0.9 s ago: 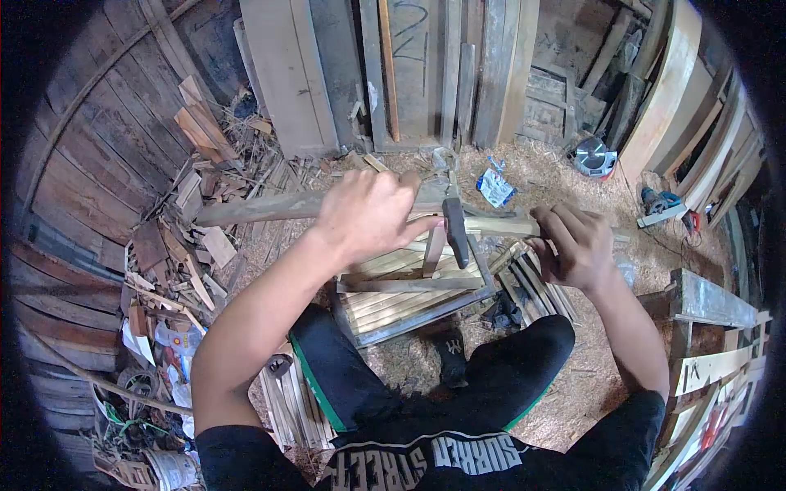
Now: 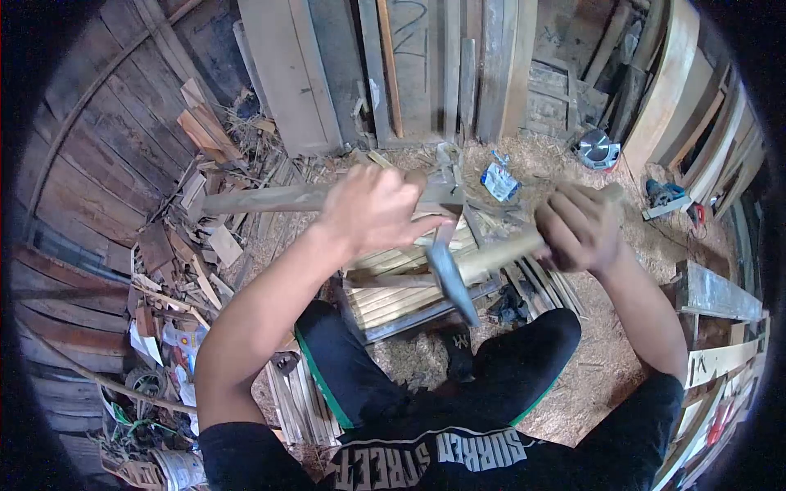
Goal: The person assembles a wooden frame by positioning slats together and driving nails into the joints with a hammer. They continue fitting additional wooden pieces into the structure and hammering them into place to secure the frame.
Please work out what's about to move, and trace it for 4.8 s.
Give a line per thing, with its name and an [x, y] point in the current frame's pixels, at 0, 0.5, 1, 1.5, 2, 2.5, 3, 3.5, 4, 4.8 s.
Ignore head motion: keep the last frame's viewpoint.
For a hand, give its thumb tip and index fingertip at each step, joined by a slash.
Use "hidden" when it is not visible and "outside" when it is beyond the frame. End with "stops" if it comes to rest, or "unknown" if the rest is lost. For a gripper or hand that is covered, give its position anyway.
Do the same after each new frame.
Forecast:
hammer with wooden handle: [491, 259] [492, 260] [505, 230] [499, 217] [505, 180] [458, 188] [457, 191] [454, 194] [452, 192] [458, 188]
long wooden slat: [317, 198] [311, 203] [310, 203] [311, 203] [312, 205] [308, 209] [295, 221] [295, 222] [288, 229] [294, 224]
left hand: [433, 229]/[390, 200] [428, 220]/[388, 194] [427, 209]/[388, 186] [424, 217]/[386, 194] [437, 217]/[395, 185] [431, 215]/[416, 177] [432, 212]/[413, 188] [423, 220]/[415, 193] [422, 217]/[409, 195] [433, 215]/[414, 195]
right hand: [521, 240]/[542, 212] [530, 223]/[545, 205] [531, 221]/[551, 202] [529, 206]/[545, 190] [461, 219]/[468, 193] [436, 225]/[438, 211] [434, 228]/[434, 217] [431, 230]/[427, 219] [428, 229]/[425, 220] [434, 224]/[430, 218]

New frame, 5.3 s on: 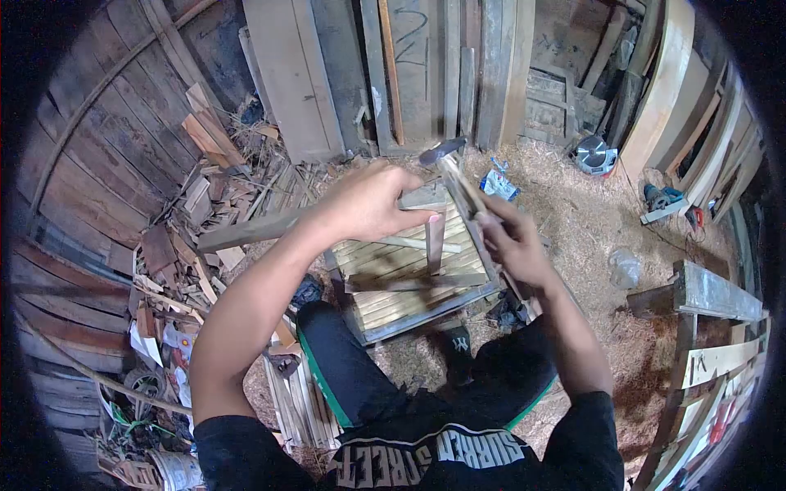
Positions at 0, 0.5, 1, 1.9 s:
hammer with wooden handle: [464, 193] [491, 181] [495, 149] [523, 129]
right hand: [474, 225]/[468, 199] [561, 234]/[509, 172] [562, 220]/[517, 150] [564, 210]/[536, 137]

